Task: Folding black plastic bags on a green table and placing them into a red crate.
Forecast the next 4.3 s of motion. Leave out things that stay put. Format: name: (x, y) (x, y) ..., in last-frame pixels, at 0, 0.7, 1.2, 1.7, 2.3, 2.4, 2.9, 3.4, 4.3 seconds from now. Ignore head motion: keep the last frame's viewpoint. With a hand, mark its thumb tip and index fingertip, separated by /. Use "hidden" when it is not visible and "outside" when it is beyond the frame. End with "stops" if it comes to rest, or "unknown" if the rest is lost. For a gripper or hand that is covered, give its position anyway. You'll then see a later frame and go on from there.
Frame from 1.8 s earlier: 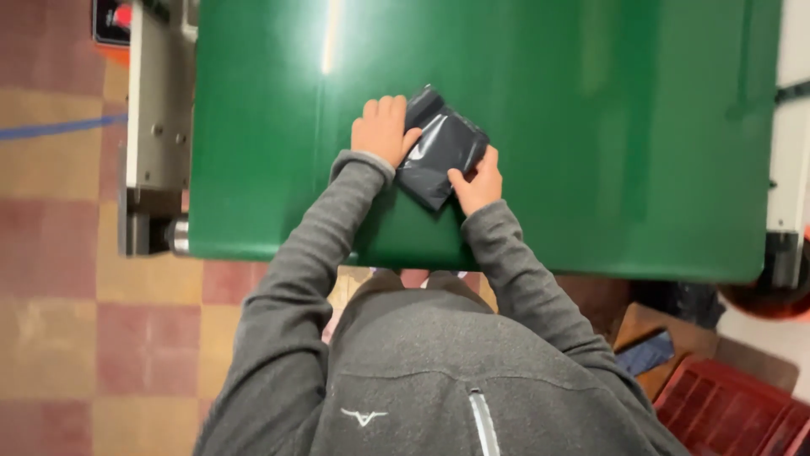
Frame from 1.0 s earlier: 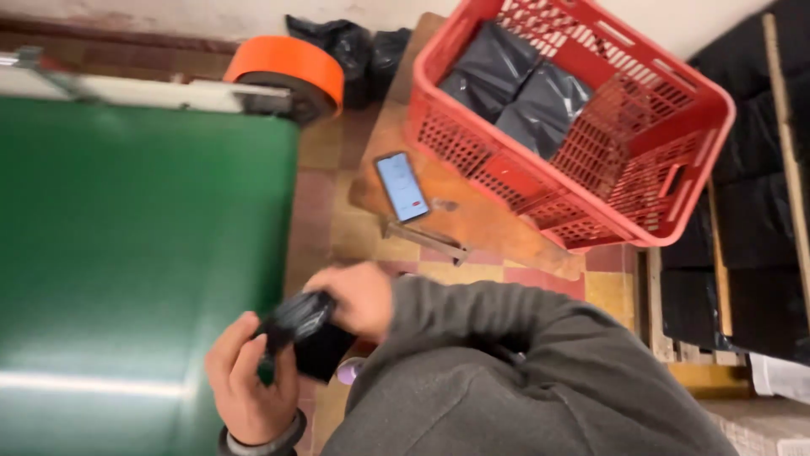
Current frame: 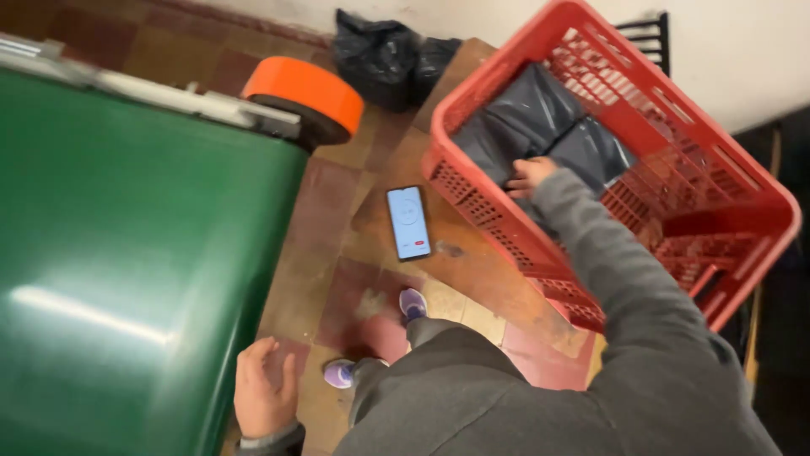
left hand: (289, 356)/(267, 340) (278, 445)/(256, 442) outside outside outside outside outside outside outside
right hand: (518, 160)/(520, 163) (303, 407)/(265, 396) outside outside outside outside (57, 426)/(50, 418) (70, 422)/(55, 421) outside

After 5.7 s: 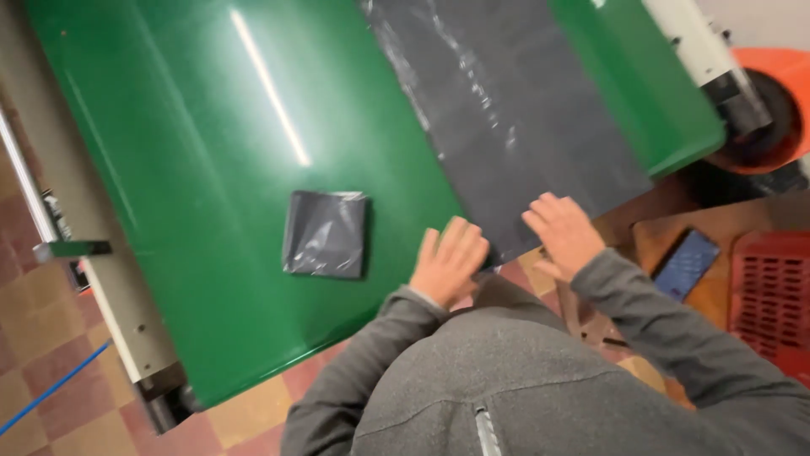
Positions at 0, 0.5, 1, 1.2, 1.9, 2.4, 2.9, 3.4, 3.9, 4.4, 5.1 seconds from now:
black plastic bag: (327, 234) (327, 234) (327, 234) (327, 234) (327, 234) (327, 234) (327, 234) (327, 234) (327, 234) (283, 243) (345, 243)
black plastic bag: (506, 108) (520, 79) (510, 91) (506, 85) (506, 74) (513, 92) (541, 95) (516, 128) (519, 150) (305, 225) (337, 241)
left hand: (471, 281)/(481, 242) (498, 237)/(499, 225) (408, 67)/(398, 70) (399, 62)/(386, 67) (450, 80)/(464, 82) (423, 109)/(427, 101) (482, 178)/(482, 174) (467, 110)/(475, 140) (485, 152)/(472, 152) (287, 220)/(276, 224) (327, 245)/(321, 226)
right hand: (530, 269)/(520, 219) (626, 171)/(617, 163) outside outside (508, 6)/outside (564, 118)/(557, 110) (544, 160)/(529, 138) (543, 154)/(534, 145) (545, 163)/(550, 156) (343, 225)/(342, 195) (341, 251)/(338, 197)

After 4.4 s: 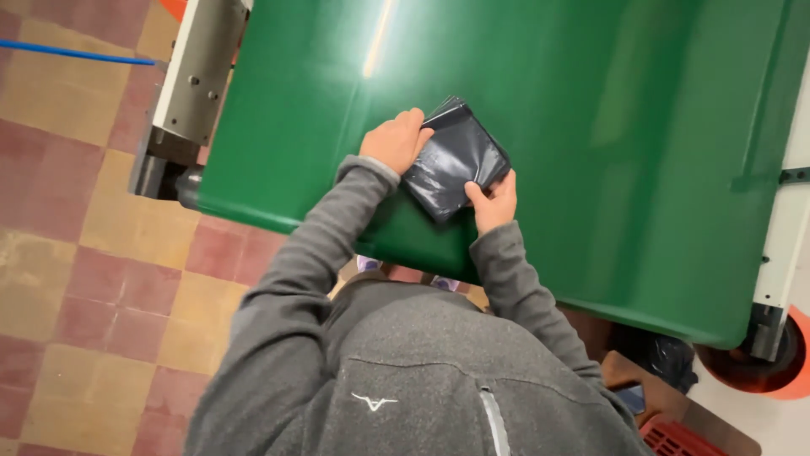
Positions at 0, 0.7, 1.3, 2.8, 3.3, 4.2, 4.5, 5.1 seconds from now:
black plastic bag: (451, 165) (564, 244) outside hidden hidden hidden hidden hidden
black plastic bag: (454, 157) (486, 203) outside hidden hidden hidden hidden hidden
black plastic bag: hidden hidden hidden (470, 108) (470, 108) (346, 148) (340, 151) (356, 178)
left hand: (431, 132)/(415, 124) (471, 198)/(485, 179) outside (417, 331)/(398, 337) (281, 285)/(281, 240) (285, 51)/(278, 45) (269, 64)/(257, 57) (251, 200)/(242, 186)
right hand: (469, 183)/(492, 158) (479, 215)/(537, 175) outside (456, 365)/(475, 351) (359, 305)/(359, 262) (427, 103)/(439, 99) (423, 125)/(446, 113) (415, 274)/(445, 247)

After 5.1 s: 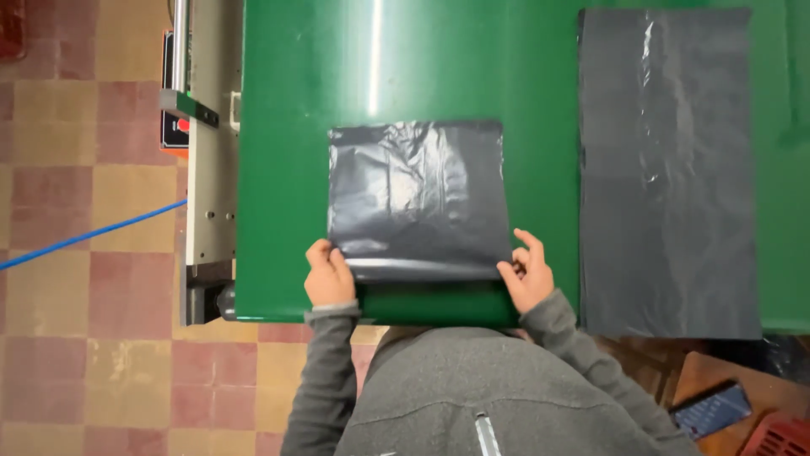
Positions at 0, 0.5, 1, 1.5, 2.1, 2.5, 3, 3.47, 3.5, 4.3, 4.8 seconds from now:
black plastic bag: (418, 200) (433, 218) (434, 228) (447, 262) (487, 266) (490, 236) (468, 233) stops
black plastic bag: (667, 174) (667, 174) (667, 174) (667, 174) (667, 174) (667, 174) (667, 174) (642, 156) (645, 157) (624, 162) (638, 178)
left hand: (338, 251)/(328, 241) (417, 252)/(400, 219) (402, 217)/(418, 205) (326, 220)/(381, 212) (463, 307)/(457, 304) (464, 226)/(444, 223) (597, 308)/(617, 289) (623, 243)/(616, 237) (620, 223)/(613, 218) (624, 132)/(610, 108) (542, 168)/(570, 155)
right hand: (499, 267)/(518, 233) (505, 195)/(518, 165) (476, 175)/(476, 158) (508, 296)/(504, 292) (465, 326)/(458, 309) (509, 264)/(506, 263) (689, 310)/(718, 263) (795, 238)/(791, 226) (803, 220)/(799, 207) (659, 84)/(665, 64) (742, 195)/(740, 187)

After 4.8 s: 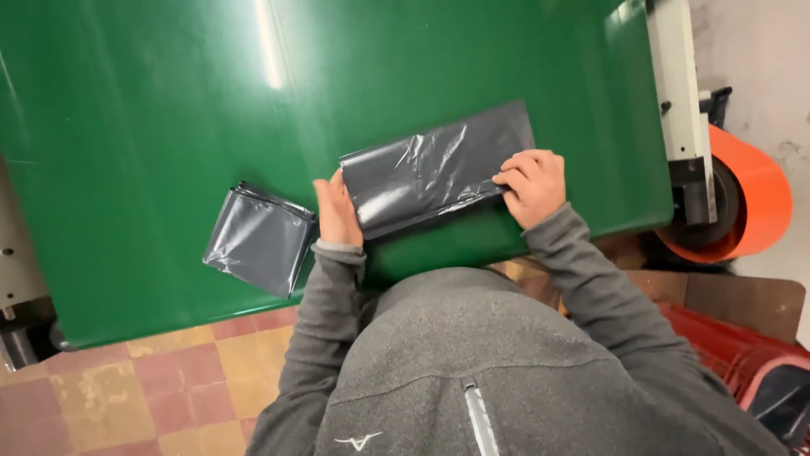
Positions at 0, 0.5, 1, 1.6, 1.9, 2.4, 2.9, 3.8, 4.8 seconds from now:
black plastic bag: (259, 239) (259, 239) (259, 239) (259, 239) (268, 258) (269, 288) (507, 415) (736, 350) hidden
black plastic bag: (437, 171) (454, 175) (458, 192) (418, 240) (277, 246) (272, 283) (498, 405) (724, 344) hidden
left hand: (307, 184)/(355, 159) (411, 250)/(405, 243) (426, 186)/(413, 188) (366, 286)/(350, 273) (236, 249)/(218, 241) (257, 256)/(244, 244) (499, 405)/(520, 409) (424, 345)/(430, 330) (388, 377)/(378, 356)
right hand: (507, 186)/(499, 180) (470, 245)/(454, 217) (488, 220)/(479, 208) (422, 254)/(428, 234) (297, 270)/(307, 234) (282, 302)/(303, 250) (514, 393)/(524, 373) (719, 344)/(769, 356) (656, 414)/(691, 379)

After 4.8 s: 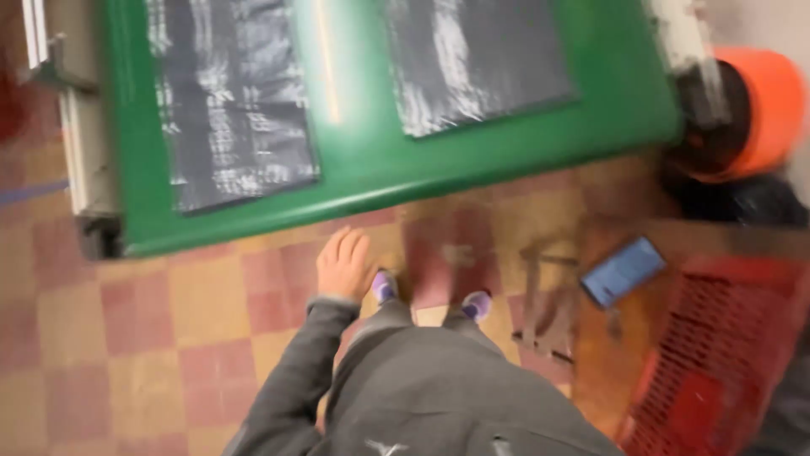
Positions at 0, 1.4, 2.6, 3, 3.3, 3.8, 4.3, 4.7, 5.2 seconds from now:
black plastic bag: (234, 101) (360, 151) (336, 184) (355, 208) (387, 194) (375, 236) (368, 295) stops
black plastic bag: (478, 57) (478, 57) (478, 57) (478, 57) (478, 57) (478, 57) (478, 57) (540, 188) (513, 173)
left hand: (374, 262)/(363, 235) (274, 95)/(268, 90) (261, 184)/(257, 161) (320, 262)/(316, 256) (345, 164)/(358, 189) (409, 257)/(396, 231) (522, 310)/(529, 297) (496, 292)/(494, 282) (429, 116)/(417, 116)
right hand: (655, 256)/(698, 207) (396, 68)/(400, 57) (414, 209)/(405, 203) (356, 267)/(338, 248) (414, 234)/(408, 225) (472, 307)/(478, 277) (557, 319)/(574, 282) (692, 278)/(693, 263) (561, 89)/(568, 57)

